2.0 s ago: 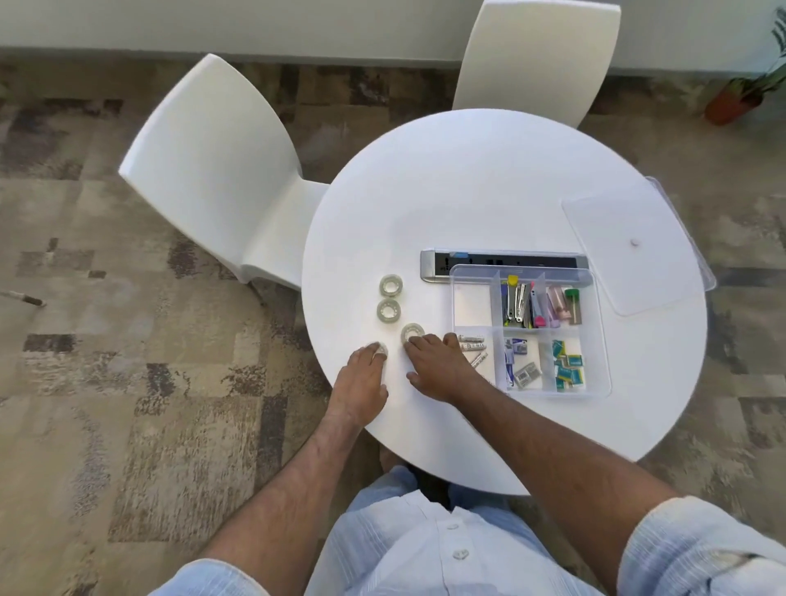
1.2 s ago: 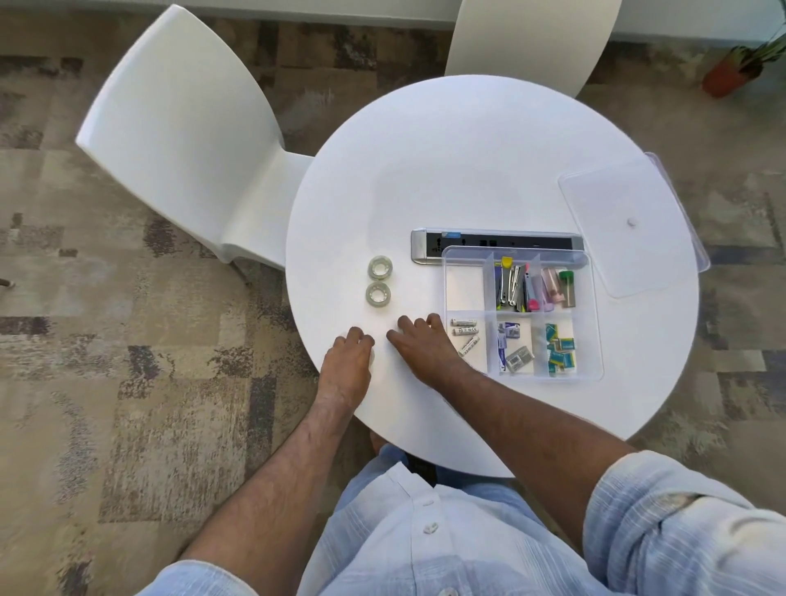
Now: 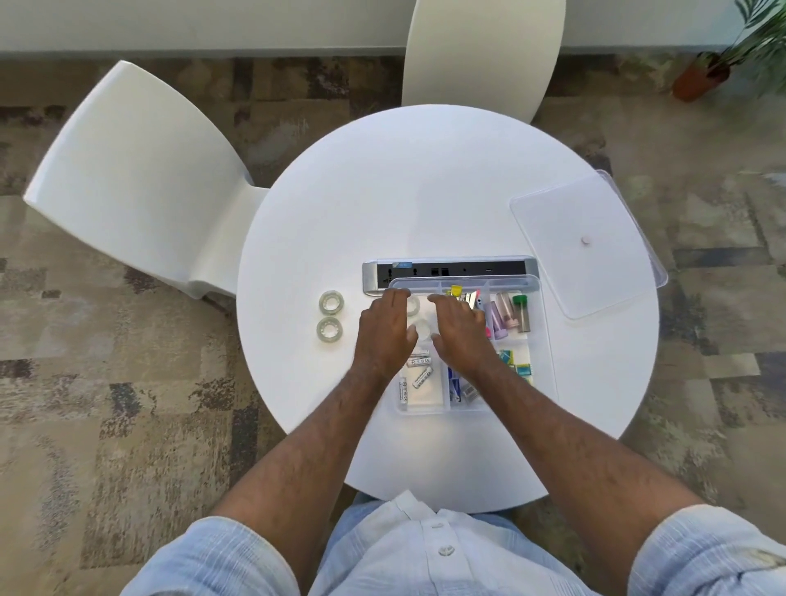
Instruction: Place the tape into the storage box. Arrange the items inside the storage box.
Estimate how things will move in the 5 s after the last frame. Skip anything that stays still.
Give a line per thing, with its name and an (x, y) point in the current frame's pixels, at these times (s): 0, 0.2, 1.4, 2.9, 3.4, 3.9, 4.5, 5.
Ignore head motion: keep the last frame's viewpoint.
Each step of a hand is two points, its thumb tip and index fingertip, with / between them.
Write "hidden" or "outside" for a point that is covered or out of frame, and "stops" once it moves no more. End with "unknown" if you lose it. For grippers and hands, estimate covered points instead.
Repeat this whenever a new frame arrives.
clear tape roll: (329, 329) (329, 329) (335, 369) (421, 326) (417, 325) (419, 329) (415, 330) (410, 329)
clear tape roll: (330, 302) (330, 302) hidden (424, 301) (410, 305) stops
left hand: (407, 331)/(402, 301) (370, 334)/(360, 315) (331, 383)/(332, 357) (367, 348)/(352, 327) (374, 341)/(348, 312) stops
right hand: (434, 337)/(431, 303) (420, 334)/(414, 306) (371, 344)/(358, 334) (441, 327)/(435, 312) (425, 337)/(420, 324) (439, 336)/(427, 327) (443, 334)/(432, 330) (439, 334)/(419, 328)

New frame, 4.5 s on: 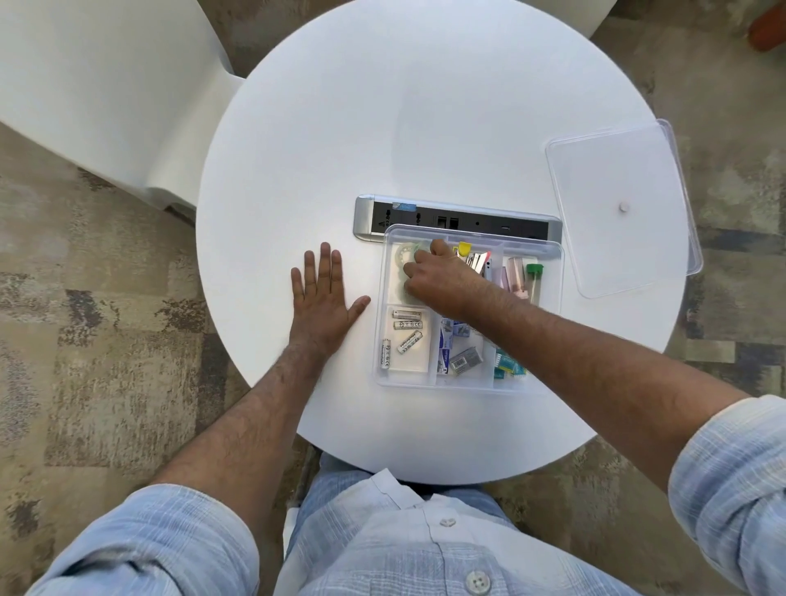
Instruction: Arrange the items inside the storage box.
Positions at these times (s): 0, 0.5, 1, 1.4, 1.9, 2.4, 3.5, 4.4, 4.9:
right hand: (440, 298)/(428, 292) (435, 298)/(413, 288) (432, 301)/(418, 292) (431, 297)/(403, 287) (430, 276)/(426, 254) (430, 271)/(412, 252) (424, 273)/(403, 259) (426, 274)/(407, 265) (436, 274)/(410, 264)

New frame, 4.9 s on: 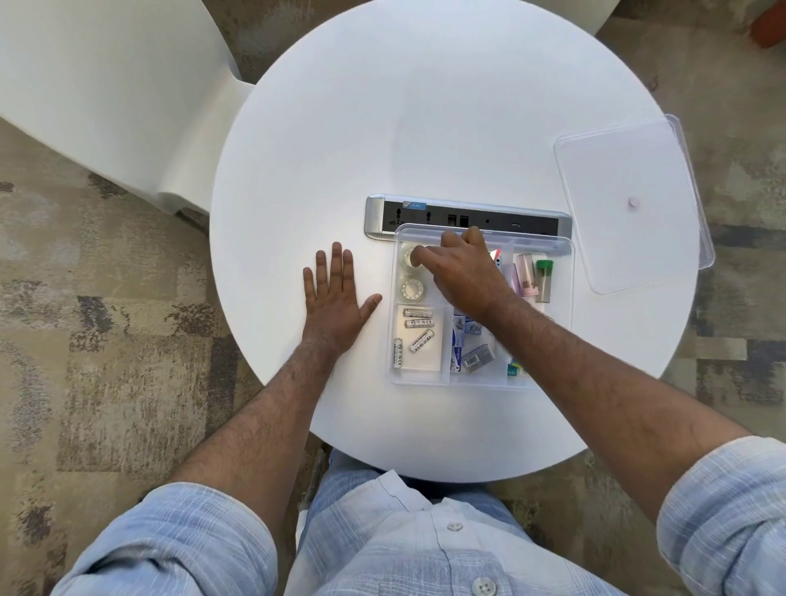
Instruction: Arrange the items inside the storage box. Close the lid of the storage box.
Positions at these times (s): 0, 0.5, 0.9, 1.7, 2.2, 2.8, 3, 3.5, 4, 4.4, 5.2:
clear plastic box lid: (634, 203) (634, 203) (634, 203) (634, 203) (632, 207) (651, 205) (674, 193) (680, 180) (560, 251) (485, 305) (491, 309)
left hand: (375, 296)/(343, 254) (360, 278)/(346, 246) (431, 235)/(420, 193) (605, 195)/(598, 149) (607, 167)/(589, 128) (623, 149)/(613, 125) (648, 125)/(639, 112) (643, 59)/(627, 85) (479, 170)/(473, 142) (397, 282)/(391, 248) (414, 293)/(419, 277)
right hand: (448, 270)/(422, 261) (475, 290)/(472, 281) (558, 294)/(569, 270) (659, 293)/(664, 289) (662, 284)/(660, 288) (678, 289)/(680, 283) (695, 294)/(701, 285) (766, 303)/(751, 283) (691, 303)/(689, 290) (611, 315)/(609, 309) (596, 317)/(598, 297)

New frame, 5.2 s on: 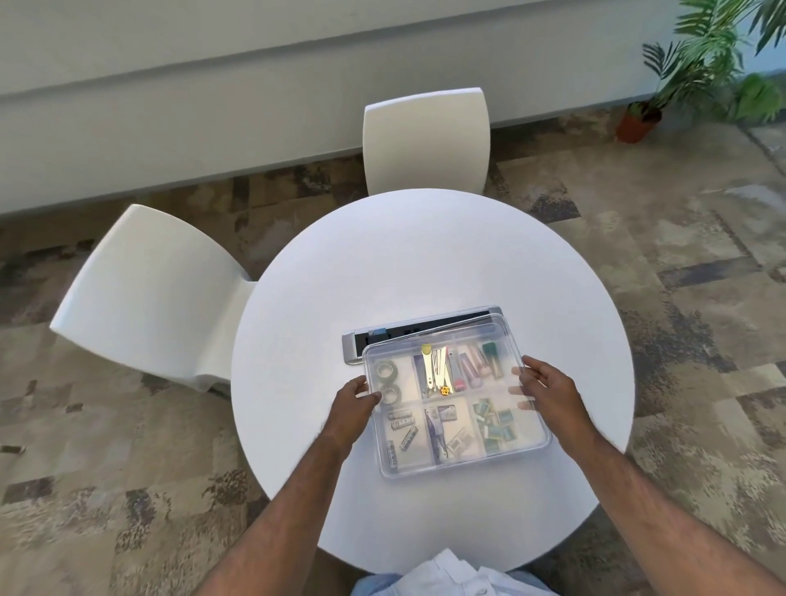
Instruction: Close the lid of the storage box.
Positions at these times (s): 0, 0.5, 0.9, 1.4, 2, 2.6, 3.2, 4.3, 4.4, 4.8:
left hand: (379, 394)/(380, 381) (372, 407)/(371, 379) (376, 424)/(374, 397) (380, 469)/(377, 459) (382, 467)/(377, 457) (367, 367)/(369, 372) (364, 354)/(366, 359) (371, 417)/(375, 416) (370, 418)/(374, 414) (378, 466)/(379, 443)
right hand: (521, 374)/(523, 359) (520, 387)/(523, 371) (531, 420)/(530, 409) (539, 443)/(542, 447) (534, 440)/(539, 440) (508, 345)/(506, 350) (503, 330)/(504, 334) (522, 384)/(522, 392) (522, 388)/(522, 393) (534, 441)/(529, 432)

